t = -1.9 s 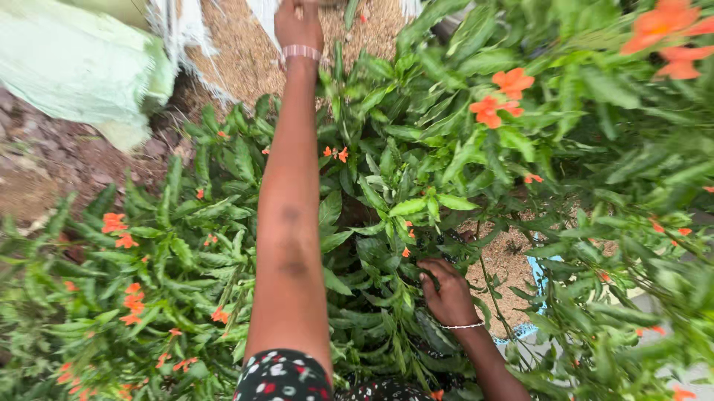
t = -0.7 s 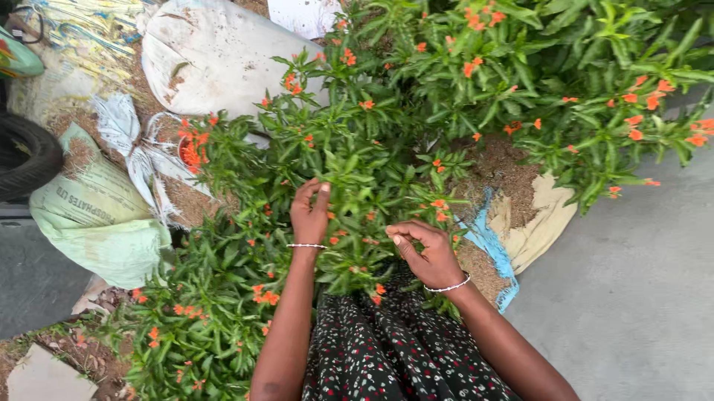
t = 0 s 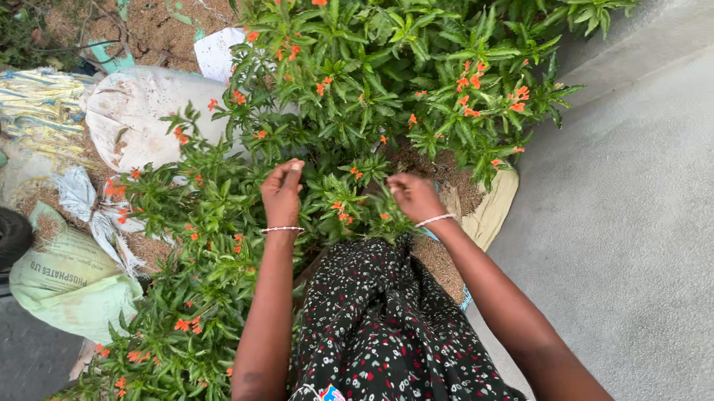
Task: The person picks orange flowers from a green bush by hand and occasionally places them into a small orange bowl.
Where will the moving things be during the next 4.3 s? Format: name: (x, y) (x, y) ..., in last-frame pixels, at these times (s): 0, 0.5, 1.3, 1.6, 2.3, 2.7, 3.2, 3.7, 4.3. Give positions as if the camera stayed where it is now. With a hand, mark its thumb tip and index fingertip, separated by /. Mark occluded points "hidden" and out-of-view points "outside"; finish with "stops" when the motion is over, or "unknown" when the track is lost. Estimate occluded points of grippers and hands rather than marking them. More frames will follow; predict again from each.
left hand: (296, 166)/(300, 165) (395, 159)/(397, 159) (419, 159)/(409, 163) (408, 162)/(404, 156) (409, 154)/(403, 151) (408, 156)/(403, 152) (415, 152)/(408, 147) (408, 133)/(403, 128) (412, 103)/(413, 97)
right hand: (395, 192)/(390, 183) (437, 146)/(421, 137) (468, 125)/(454, 110) (471, 130)/(465, 126) (469, 135)/(463, 130) (465, 133)/(462, 123) (462, 129)/(461, 117) (438, 168)/(439, 158) (495, 81)/(490, 70)

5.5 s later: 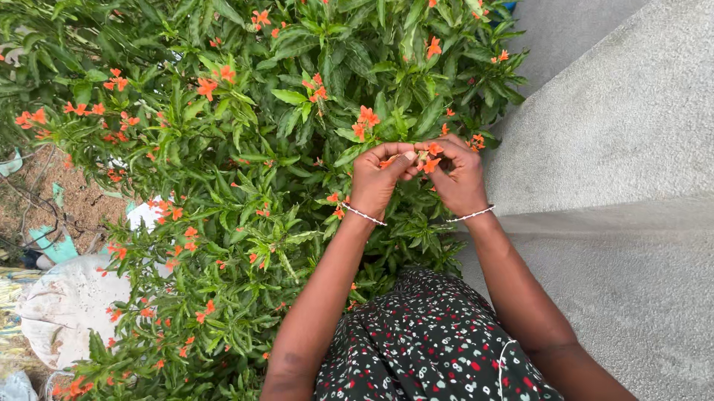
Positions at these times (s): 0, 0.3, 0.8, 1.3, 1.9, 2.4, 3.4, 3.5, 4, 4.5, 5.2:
bunch of small orange flowers: (387, 163) (401, 160) (417, 176) (412, 148) (376, 155) (357, 129) (362, 143) (361, 143) (359, 149) (362, 155) (386, 163)
left hand: (410, 153)/(412, 150) (399, 155)/(404, 150) (410, 179)/(415, 175) (417, 149)/(423, 141) (377, 154)/(381, 146) (373, 121)/(381, 115) (371, 137)/(379, 131) (371, 137)/(378, 131) (369, 142)/(376, 135) (371, 148)/(378, 142) (399, 157)/(405, 152)
right hand: (424, 159)/(419, 145) (416, 178)/(421, 152) (449, 172)/(458, 153) (367, 230)/(361, 198) (400, 128)/(409, 89) (367, 200)/(358, 189) (412, 134)/(410, 128) (405, 128)/(405, 116) (403, 152)/(405, 149) (463, 118)/(463, 121) (445, 134)/(446, 135)

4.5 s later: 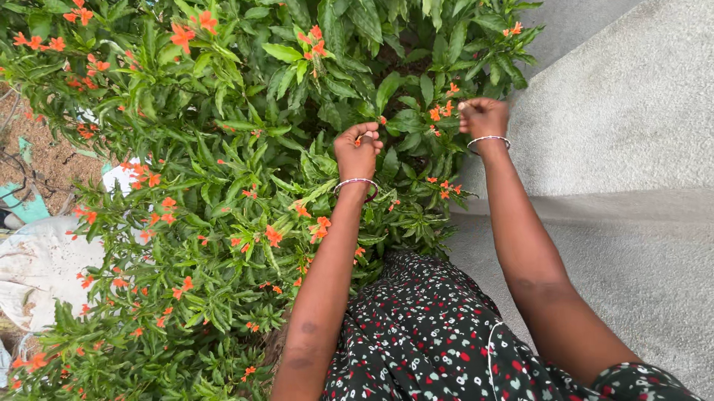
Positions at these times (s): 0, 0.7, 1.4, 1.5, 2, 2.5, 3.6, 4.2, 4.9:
bunch of small orange flowers: (359, 140) (385, 148) (385, 148) (386, 147) (390, 149) (381, 148) (372, 148) (370, 150) (360, 153)
left hand: (369, 132)/(376, 126) (398, 141)/(404, 136) (399, 140)/(405, 136) (399, 140)/(405, 136) (402, 142)/(410, 137) (394, 141)/(401, 135) (385, 141)/(393, 134) (384, 144)/(391, 138) (374, 146)/(381, 140)
right hand: (464, 99)/(464, 101) (445, 115)/(446, 116) (451, 103)/(467, 127) (457, 99)/(470, 122) (454, 114)/(459, 123) (493, 137)/(496, 135) (472, 117)/(468, 124) (490, 131)/(501, 127) (471, 117)/(470, 117)

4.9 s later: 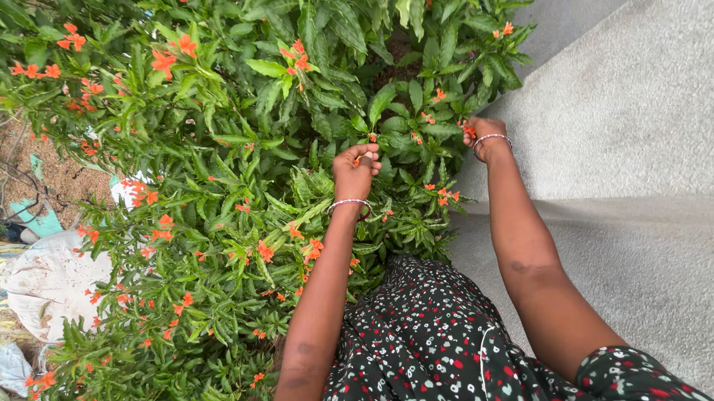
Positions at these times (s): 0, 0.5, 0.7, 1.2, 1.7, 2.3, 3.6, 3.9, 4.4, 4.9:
bunch of small orange flowers: (357, 160) (346, 170) (337, 170) (268, 178) (269, 200) (284, 190) (271, 243) (272, 282) (276, 292) (262, 291)
left hand: (370, 153)/(377, 147) (357, 162)/(365, 156) (349, 158)/(356, 152) (259, 159)/(274, 159) (266, 170)/(277, 174) (265, 165)/(280, 171) (247, 230)/(259, 229) (254, 267)/(264, 265) (244, 274)/(256, 277) (237, 279)/(249, 283)
right hand: (468, 122)/(468, 122) (438, 138)/(433, 141) (414, 140)/(410, 138) (253, 195)/(235, 165) (247, 193)/(245, 175) outside (232, 216)/(231, 210) (248, 305)/(241, 298) (249, 310)/(242, 306) (259, 217)/(255, 217)

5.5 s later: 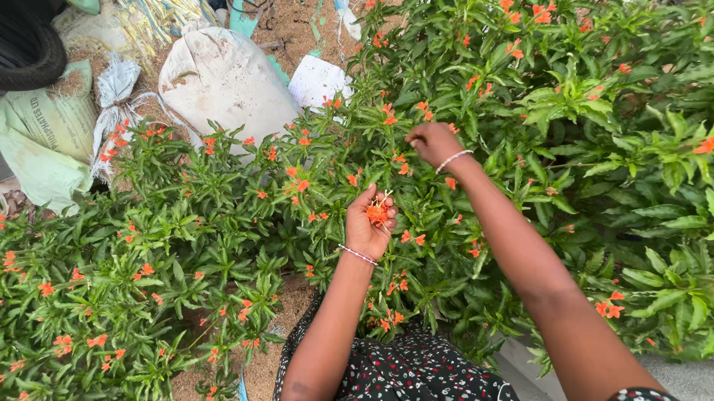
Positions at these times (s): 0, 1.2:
right hand: (418, 143)/(412, 139) (445, 135)/(456, 132)

